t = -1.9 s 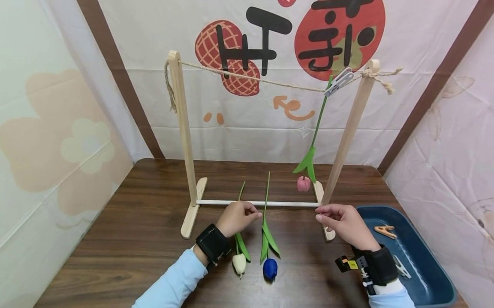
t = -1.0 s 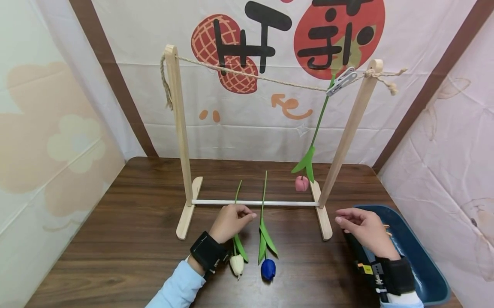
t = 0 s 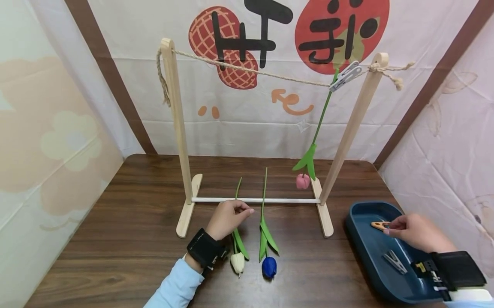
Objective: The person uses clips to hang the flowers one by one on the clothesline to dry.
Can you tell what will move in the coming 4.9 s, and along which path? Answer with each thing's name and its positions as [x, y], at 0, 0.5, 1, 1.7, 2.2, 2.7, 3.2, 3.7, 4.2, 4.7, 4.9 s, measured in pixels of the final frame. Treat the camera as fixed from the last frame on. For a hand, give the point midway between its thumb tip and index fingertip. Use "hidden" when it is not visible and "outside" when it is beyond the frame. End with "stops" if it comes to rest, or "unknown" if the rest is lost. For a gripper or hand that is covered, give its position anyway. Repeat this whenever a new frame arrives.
gray clip: [395, 262] [395, 262] [395, 262] [394, 263] hidden hidden hidden hidden hidden [355, 201] [346, 199]
right hand: [375, 230] [378, 250] [377, 252] [373, 249] [373, 246] [376, 243] [380, 238] [379, 229] [365, 216] [341, 202] [334, 197]

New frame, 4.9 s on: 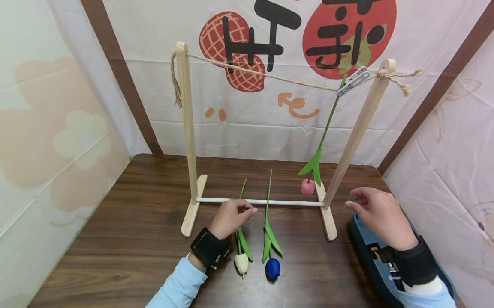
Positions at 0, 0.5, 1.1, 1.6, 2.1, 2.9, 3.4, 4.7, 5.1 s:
gray clip: [352, 201] [329, 206] [321, 205] [319, 204] [320, 205] [322, 207] stops
left hand: [246, 211] [246, 211] [246, 210] [247, 210] [247, 209] [256, 210] stops
right hand: [339, 200] [322, 203] [316, 203] [315, 204] [317, 204] [318, 206] [316, 207] stops

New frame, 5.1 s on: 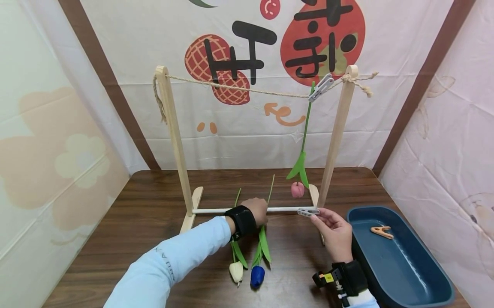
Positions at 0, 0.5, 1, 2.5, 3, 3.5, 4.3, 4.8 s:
blue tulip: [262, 232] [263, 225] [264, 213] [269, 180] [269, 171] [269, 163] [268, 159] [268, 159]
gray clip: [309, 212] [306, 213] [306, 213] [306, 215] [306, 215] [307, 214] [311, 208] [317, 187]
left hand: [252, 219] [254, 213] [256, 206] [258, 181] [259, 173] [259, 165] [257, 161] [257, 160]
right hand: [304, 212] [302, 213] [302, 214] [301, 214] [301, 214] [301, 213] [307, 208] [314, 188]

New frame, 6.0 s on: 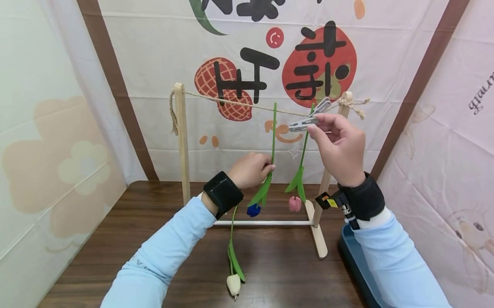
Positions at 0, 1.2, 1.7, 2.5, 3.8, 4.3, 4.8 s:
gray clip: [303, 125] [284, 105] [279, 107] [277, 113] stops
left hand: [261, 171] [260, 170] [261, 170] [261, 171] [262, 174] [258, 175] [251, 177]
right hand: [301, 123] [280, 96] [274, 97] [271, 105] [277, 102] [284, 104] [288, 113]

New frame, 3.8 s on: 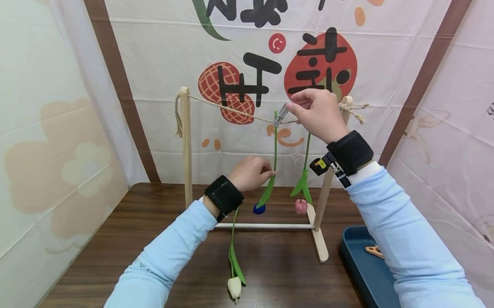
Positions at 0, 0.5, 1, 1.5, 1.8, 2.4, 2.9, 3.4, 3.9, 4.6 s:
left hand: [263, 175] [260, 176] [252, 179] [245, 185] [241, 188] [234, 196] [230, 205] [228, 210] [225, 217] [219, 226]
right hand: [279, 103] [286, 104] [290, 113] [293, 131] [293, 143] [295, 162] [294, 177] [293, 188] [290, 196] [288, 211]

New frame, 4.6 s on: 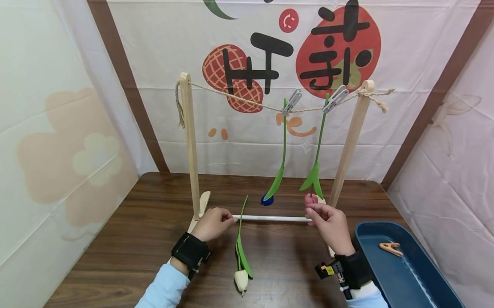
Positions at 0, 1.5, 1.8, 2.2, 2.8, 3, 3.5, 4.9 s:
right hand: [297, 208] [296, 215] [308, 212] [344, 207] [379, 222] [376, 232] [374, 241] [382, 257]

